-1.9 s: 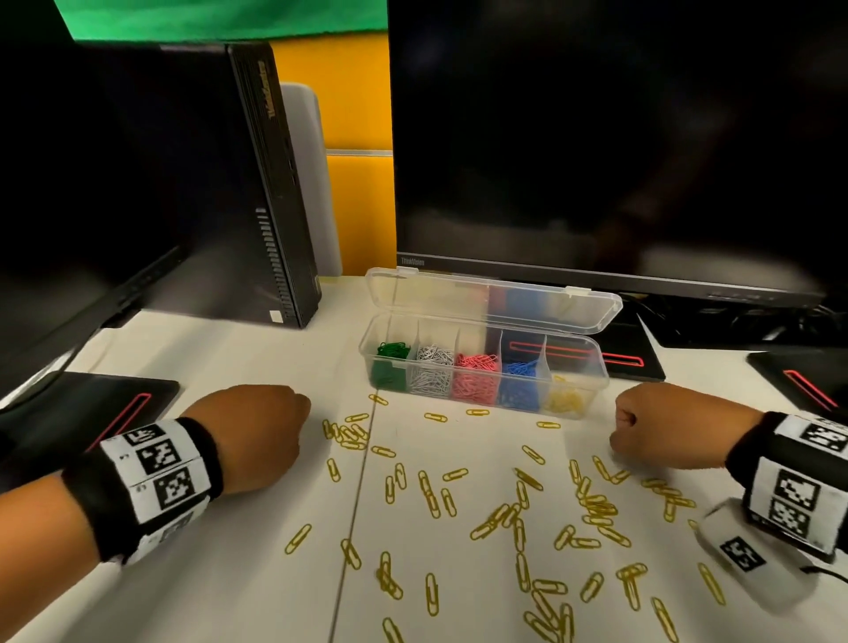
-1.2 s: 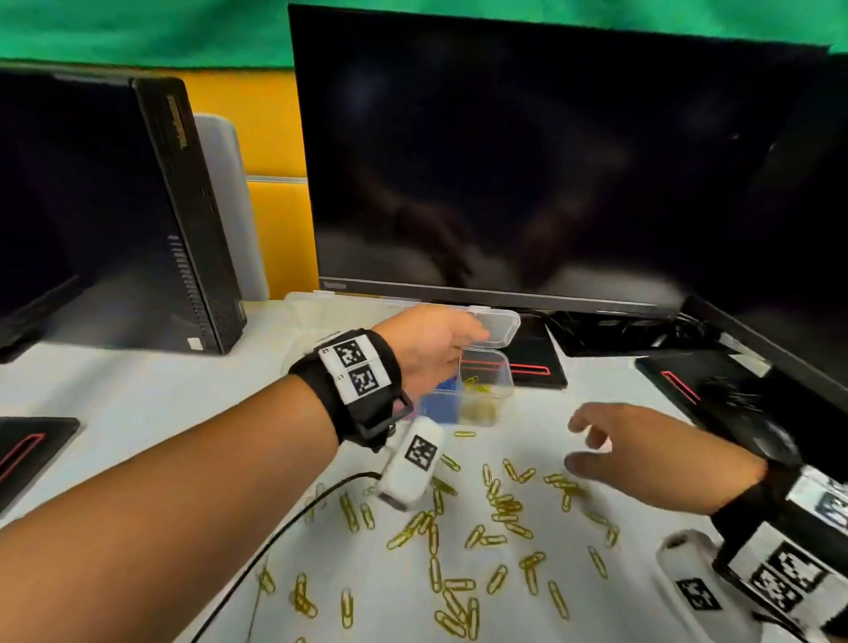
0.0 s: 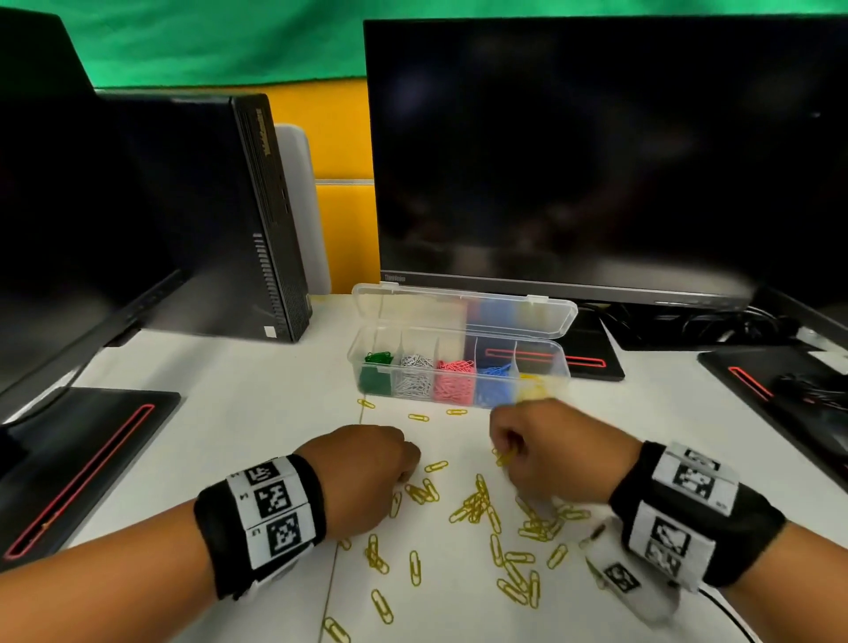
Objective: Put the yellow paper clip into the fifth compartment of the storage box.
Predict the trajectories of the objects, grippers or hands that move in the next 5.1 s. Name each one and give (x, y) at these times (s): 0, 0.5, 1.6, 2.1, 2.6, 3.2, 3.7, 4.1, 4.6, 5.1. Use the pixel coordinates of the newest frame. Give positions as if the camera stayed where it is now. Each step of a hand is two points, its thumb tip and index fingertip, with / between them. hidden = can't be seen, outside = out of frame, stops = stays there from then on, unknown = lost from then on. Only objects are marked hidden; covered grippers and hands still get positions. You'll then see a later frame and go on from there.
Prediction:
bunch of yellow paper clips: hidden hidden hidden (477, 508) (519, 459) hidden hidden hidden hidden hidden
bunch of yellow paper clips: hidden hidden hidden hidden hidden hidden (559, 534) (508, 547) (538, 381) hidden
left hand: (387, 477)/(405, 475) (505, 349)/(524, 351) (357, 412)/(394, 392) (444, 516)/(456, 500) (454, 455)/(463, 455) (530, 351)/(549, 361) (307, 613)/(331, 513) (481, 577)/(484, 510) (475, 509)/(493, 488) (490, 515)/(505, 509)
right hand: (519, 451)/(513, 455) (588, 424)/(588, 416) (494, 506)/(500, 441) (464, 530)/(465, 492) (514, 432)/(520, 435) (610, 473)/(609, 443) (623, 610)/(606, 514) (513, 562)/(504, 535) (541, 383)/(542, 389) (542, 424)/(534, 421)

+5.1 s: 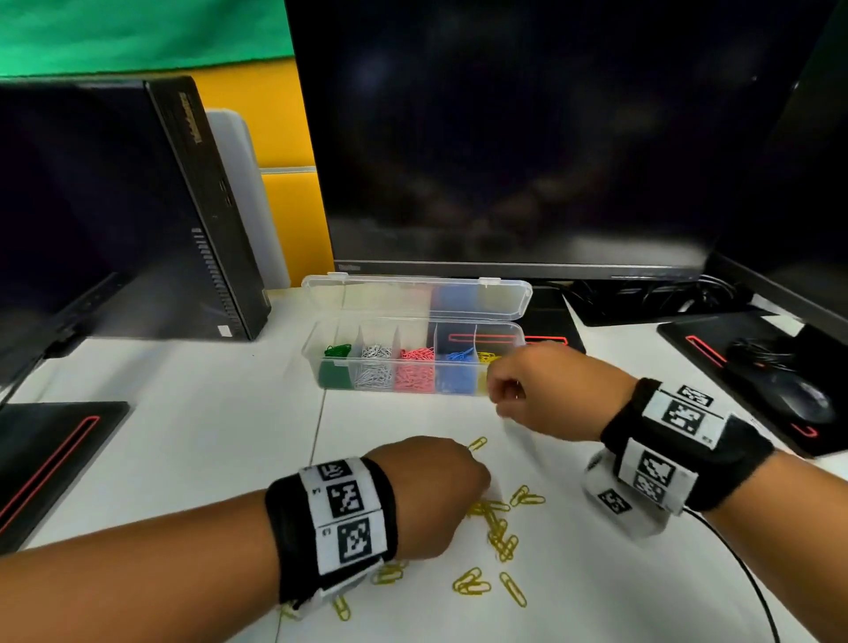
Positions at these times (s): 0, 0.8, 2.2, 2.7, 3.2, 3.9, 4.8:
bunch of yellow paper clips: hidden (386, 567) (386, 567) (390, 570) (394, 587) (504, 333) hidden
left hand: (448, 503)/(466, 494) (399, 403)/(419, 399) (332, 463)/(356, 464) (382, 606)/(404, 516) (382, 581)/(373, 575) (495, 336)/(496, 347) outside/(421, 536)
right hand: (500, 407)/(492, 405) (483, 533)/(469, 538) (404, 557)/(369, 482) (499, 607)/(454, 575) (479, 439)/(470, 450) (531, 471)/(507, 459) (527, 568)/(498, 553)

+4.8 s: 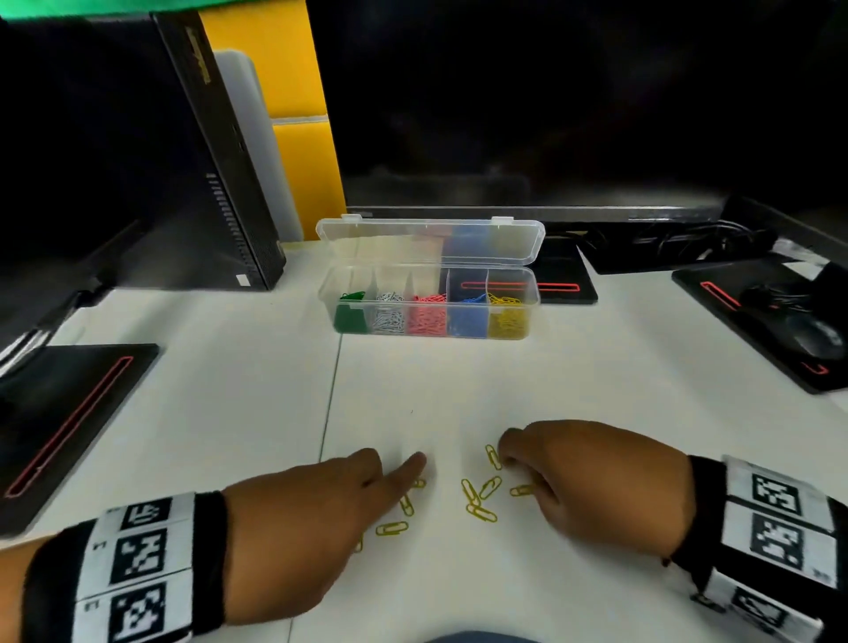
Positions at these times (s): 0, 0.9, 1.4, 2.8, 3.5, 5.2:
bunch of yellow paper clips: hidden (506, 492) (512, 270) hidden hidden hidden
left hand: (374, 542)/(435, 452) (466, 483)/(479, 480) (477, 341)/(477, 349) (431, 481)/(440, 477) (413, 496)/(406, 488) (473, 251)/(490, 264)
right hand: (534, 484)/(507, 471) (511, 479)/(505, 482) (518, 276)/(517, 281) (498, 497)/(480, 495) (506, 497)/(506, 479) (511, 361)/(510, 358)

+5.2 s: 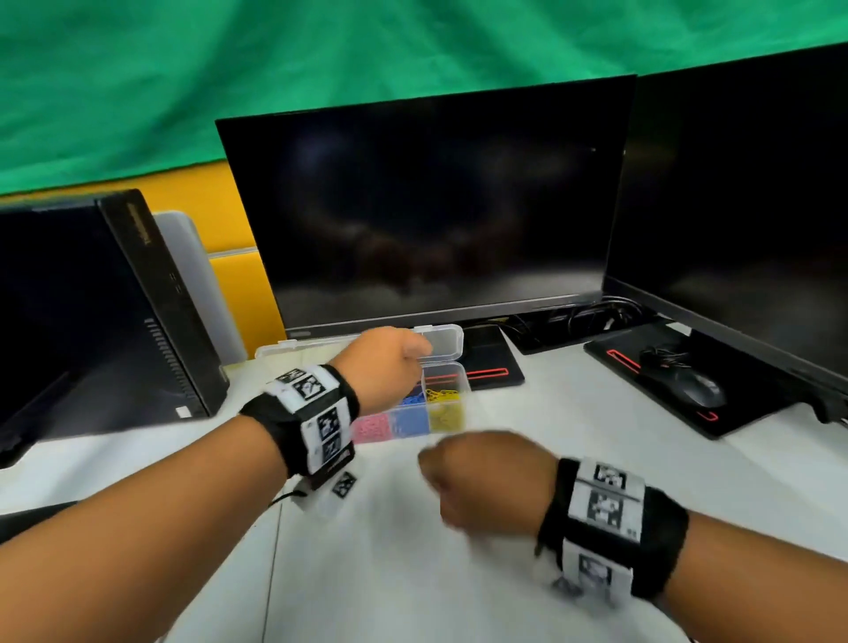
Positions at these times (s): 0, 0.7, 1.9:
clear plastic storage box with hinged lid: (407, 404) (374, 407) (378, 416)
left hand: (400, 360)/(418, 368) (298, 440)/(316, 374) (315, 448)/(325, 404)
right hand: (445, 459)/(443, 458) (431, 405)/(430, 382) (430, 411)/(440, 399)

